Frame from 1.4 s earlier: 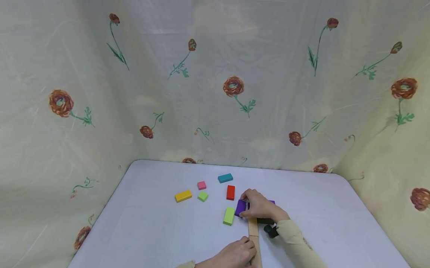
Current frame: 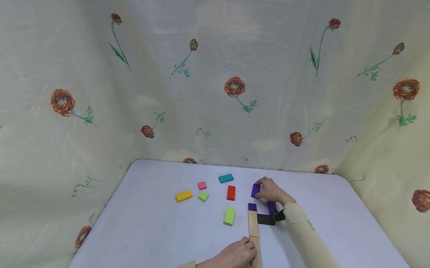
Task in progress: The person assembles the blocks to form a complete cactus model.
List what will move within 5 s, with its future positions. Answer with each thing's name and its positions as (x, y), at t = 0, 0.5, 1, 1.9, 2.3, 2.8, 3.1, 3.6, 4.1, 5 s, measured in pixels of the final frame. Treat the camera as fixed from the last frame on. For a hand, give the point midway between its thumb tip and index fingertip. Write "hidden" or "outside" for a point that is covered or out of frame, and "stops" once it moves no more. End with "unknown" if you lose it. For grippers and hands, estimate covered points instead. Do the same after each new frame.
purple rectangular block: (256, 191) (266, 191) (269, 193) stops
right hand: (257, 187) (267, 187) (270, 188) (272, 190) (272, 190) (266, 185) (254, 188) (234, 204) (232, 210) (234, 206)

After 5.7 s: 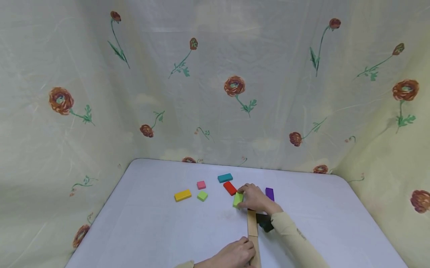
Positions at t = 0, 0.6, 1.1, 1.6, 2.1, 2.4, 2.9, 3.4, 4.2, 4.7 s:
long lime green block: (238, 199) (245, 193) (250, 192) (251, 194) (251, 196) stops
right hand: (240, 195) (247, 188) (250, 189) (252, 191) (252, 192) (252, 192) (246, 184) (236, 182) (231, 184) (233, 186)

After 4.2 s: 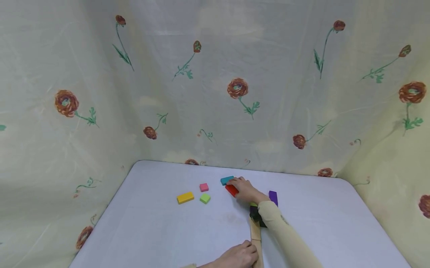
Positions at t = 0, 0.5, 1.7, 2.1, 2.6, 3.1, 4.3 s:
red rectangular block: (232, 191) (233, 193) (250, 187) (251, 185) (256, 183) (259, 185) (255, 187)
right hand: (234, 186) (235, 189) (251, 184) (252, 182) (258, 179) (260, 181) (258, 183)

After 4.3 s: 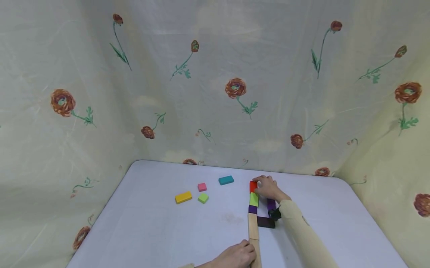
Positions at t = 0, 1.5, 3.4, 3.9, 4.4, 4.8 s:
left hand: (257, 259) (258, 259) (258, 190) (257, 191) (256, 191) (254, 187)
right hand: (256, 183) (273, 191) unknown

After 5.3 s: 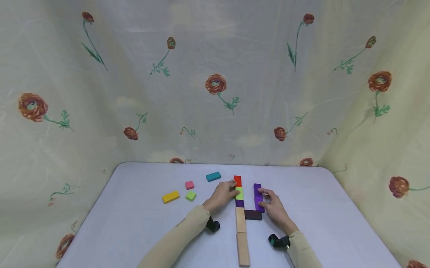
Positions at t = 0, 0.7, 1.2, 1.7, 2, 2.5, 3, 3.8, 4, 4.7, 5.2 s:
small lime green square block: (191, 196) (191, 196) (191, 196) (191, 196) (191, 196) (193, 196) (197, 196) (222, 187) (225, 183) (231, 174) (232, 172)
left hand: (241, 184) (236, 185) (229, 217) (209, 211) (199, 194) (198, 191) (203, 191) (227, 183) (230, 180) (234, 173) (236, 170)

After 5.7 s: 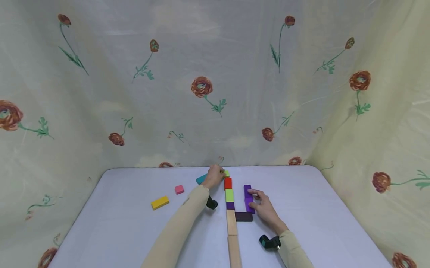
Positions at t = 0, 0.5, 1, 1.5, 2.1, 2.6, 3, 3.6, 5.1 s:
teal rectangular block: (202, 179) (202, 179) (202, 179) (202, 179) (202, 179) (204, 179) (203, 179) (204, 187) (217, 199)
left hand: (229, 170) (231, 171) (231, 187) (233, 194) (216, 182) (208, 175) (207, 176) (208, 183) (220, 194)

